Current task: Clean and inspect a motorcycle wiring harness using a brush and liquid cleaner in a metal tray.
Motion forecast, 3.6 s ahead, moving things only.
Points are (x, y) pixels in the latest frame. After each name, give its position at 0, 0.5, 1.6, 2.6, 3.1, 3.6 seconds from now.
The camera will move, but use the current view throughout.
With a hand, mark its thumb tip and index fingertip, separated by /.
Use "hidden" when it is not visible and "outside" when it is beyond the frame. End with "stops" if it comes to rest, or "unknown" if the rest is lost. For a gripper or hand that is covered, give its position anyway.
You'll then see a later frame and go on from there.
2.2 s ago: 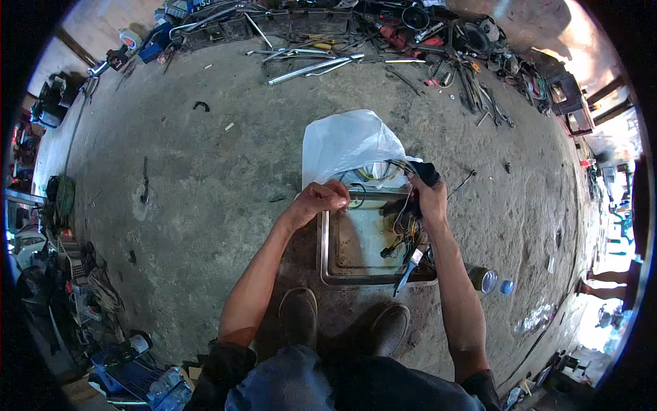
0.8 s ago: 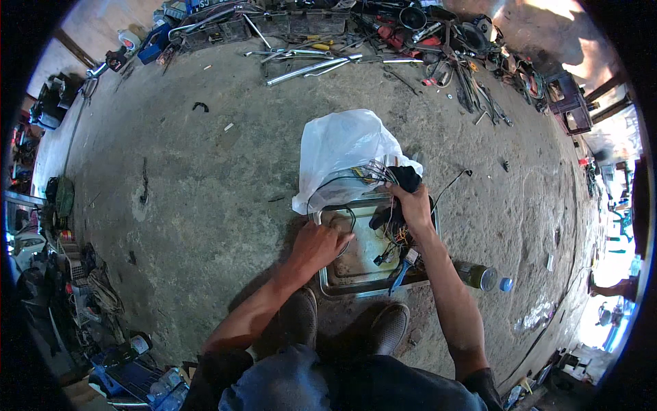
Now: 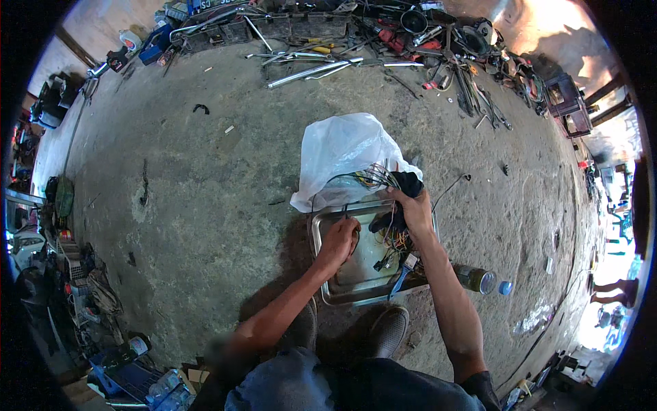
stainless steel tray: (372, 253) (373, 270) (380, 244) stops
white plastic bag: (349, 154) (349, 154) (350, 147) (336, 151) (340, 154) (345, 154)
left hand: (355, 220)/(360, 233) (349, 233)/(343, 235) (345, 158)/(352, 160) (331, 226)/(315, 189) (357, 221)/(356, 200) (345, 221)/(341, 210)
right hand: (391, 188)/(390, 187) (384, 188)/(384, 191) (383, 196)/(383, 193) (404, 186)/(404, 183) (391, 184)/(390, 183) (396, 187)/(395, 189)

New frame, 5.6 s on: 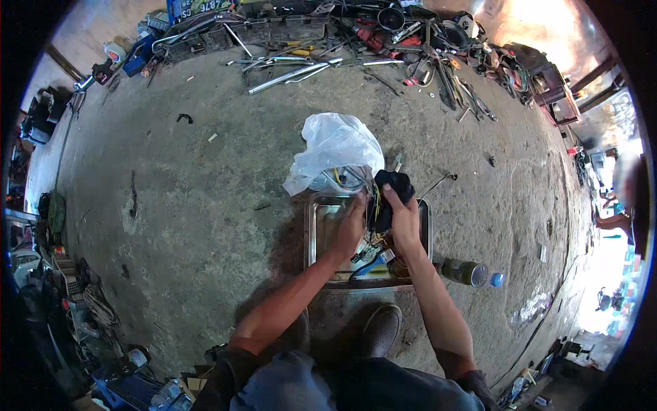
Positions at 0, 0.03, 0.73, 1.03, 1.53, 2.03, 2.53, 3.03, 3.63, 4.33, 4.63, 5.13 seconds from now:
multicoloured wiring harness: (373, 214) (373, 214) (367, 213) (378, 214) (373, 215) (370, 220) (367, 230) (365, 233) (362, 230) stops
black cloth: (393, 189) (396, 190) (380, 203) (380, 234) (387, 256) (369, 238) (392, 356) (379, 342) stops
blue-handled paintbrush: (376, 263) (376, 263) (376, 263) (376, 263) (376, 263) (376, 263) (376, 263) (376, 263) (384, 268) (438, 225) (436, 220) (401, 216)
left hand: (365, 200)/(371, 190) (363, 198)/(373, 189) (358, 189)/(384, 198) (362, 193)/(380, 203) (346, 179)/(358, 195) (343, 195)/(356, 208) (363, 223)/(367, 216) (353, 219)/(362, 216) (352, 219)/(360, 217) (344, 219)/(348, 219) stops
right hand: (389, 187)/(387, 181) (392, 188)/(390, 182) (372, 220)/(379, 197) (375, 247)/(378, 226) (379, 266)/(384, 255) (362, 254)/(369, 238) (405, 348)/(402, 342) (396, 357)/(390, 343) (382, 276)/(381, 258) (423, 226)/(428, 221) (419, 222)/(421, 207) (395, 222)/(395, 213)

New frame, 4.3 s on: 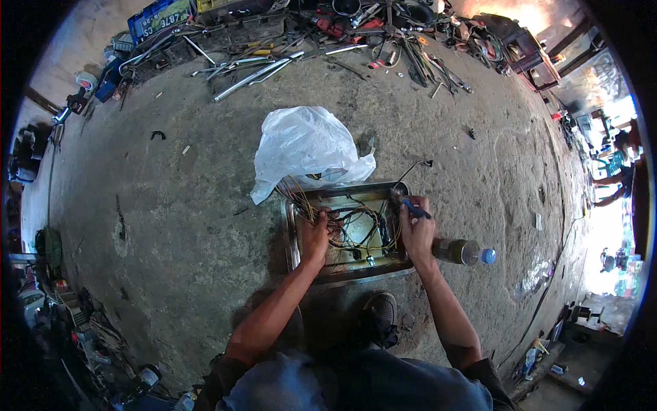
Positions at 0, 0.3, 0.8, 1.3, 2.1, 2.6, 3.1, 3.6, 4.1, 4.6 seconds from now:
blue-handled paintbrush: (413, 207) (411, 203) (381, 207) (356, 216) (365, 207) (354, 226) (365, 243) (368, 242) (417, 239) (405, 244)
left hand: (324, 211)/(328, 211) (324, 211)/(328, 211) (327, 211)/(331, 209) (334, 218)/(322, 207) (328, 212)/(336, 212) (329, 209)/(339, 215) (321, 208)/(331, 213) (312, 211)/(322, 219) (314, 212)/(325, 220) (349, 235)/(351, 231)
right hand: (404, 209)/(409, 203) (399, 205)/(400, 189) (375, 208)/(374, 199) (348, 217)/(346, 207) (347, 207)/(355, 202) (341, 226)/(342, 221) (353, 238)/(354, 231) (351, 241)/(352, 234) (400, 232)/(401, 232) (396, 245)/(394, 238)

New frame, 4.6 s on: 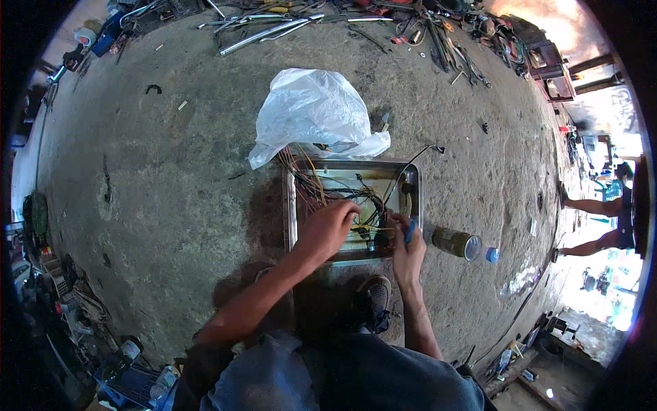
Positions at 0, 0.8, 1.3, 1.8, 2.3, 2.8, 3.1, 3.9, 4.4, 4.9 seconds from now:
blue-handled paintbrush: (409, 228) (428, 190) (403, 188) (399, 194) (414, 227) (404, 224) (402, 221) (396, 218) (379, 229) (389, 221)
left hand: (352, 212)/(354, 208) (351, 233)/(363, 222) (350, 226)/(356, 216) (362, 220)/(364, 208) (361, 213)/(358, 195) (357, 222)/(353, 205) (356, 224)/(353, 205) (351, 226)/(354, 205) (356, 232)/(352, 213) (350, 224)/(355, 208)
right hand: (398, 228)/(397, 220) (416, 176)/(410, 172) (394, 186)/(398, 179) (391, 193)/(395, 184) (389, 211)/(393, 210) (382, 212)/(389, 208) (383, 208)/(389, 202) (375, 218)/(378, 204) (362, 223)/(364, 214) (382, 216)/(381, 207)

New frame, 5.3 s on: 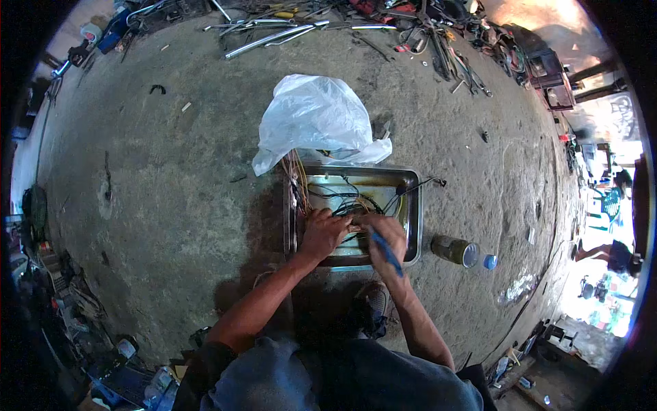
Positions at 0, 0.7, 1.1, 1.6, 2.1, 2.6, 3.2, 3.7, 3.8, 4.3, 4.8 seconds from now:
blue-handled paintbrush: (379, 241) (388, 226) (400, 199) (387, 236) (371, 247) (375, 245) (376, 238) (374, 238) (392, 229) (389, 199) (384, 203)
right hand: (371, 232)/(366, 220) (376, 224)/(371, 210) (392, 191)/(393, 185) (376, 226)/(379, 221) (360, 234)/(361, 230) (368, 232)/(370, 223) (365, 231)/(368, 224) (365, 231)/(368, 227) (381, 216)/(386, 210) (387, 198)/(388, 182) (384, 199)/(378, 182)

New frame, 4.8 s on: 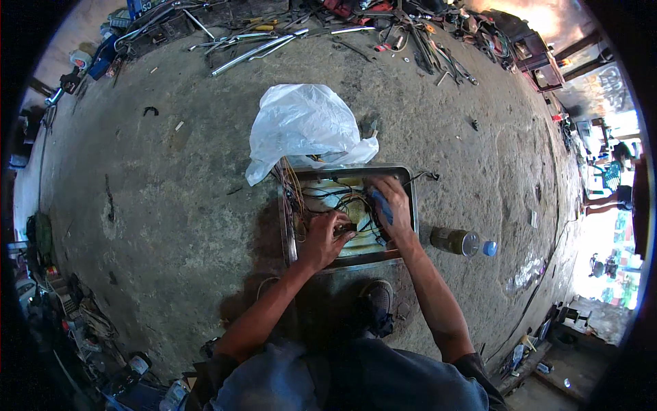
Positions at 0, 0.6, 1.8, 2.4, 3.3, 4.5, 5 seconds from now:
blue-handled paintbrush: (380, 201) (392, 238) (371, 240) (372, 236) (358, 244) (383, 220) (370, 244)
left hand: (353, 233)/(349, 217) (349, 239)/(343, 224) (343, 239)/(340, 229) (338, 238)/(337, 227) (337, 234)/(333, 223) (305, 200)/(321, 201) (314, 203)/(322, 210)
right hand: (379, 197)/(372, 181) (371, 233)/(376, 226) (357, 232)/(360, 226) (360, 225)/(363, 220) (347, 237)/(348, 226) (357, 214)/(363, 204) (349, 226)/(354, 217)

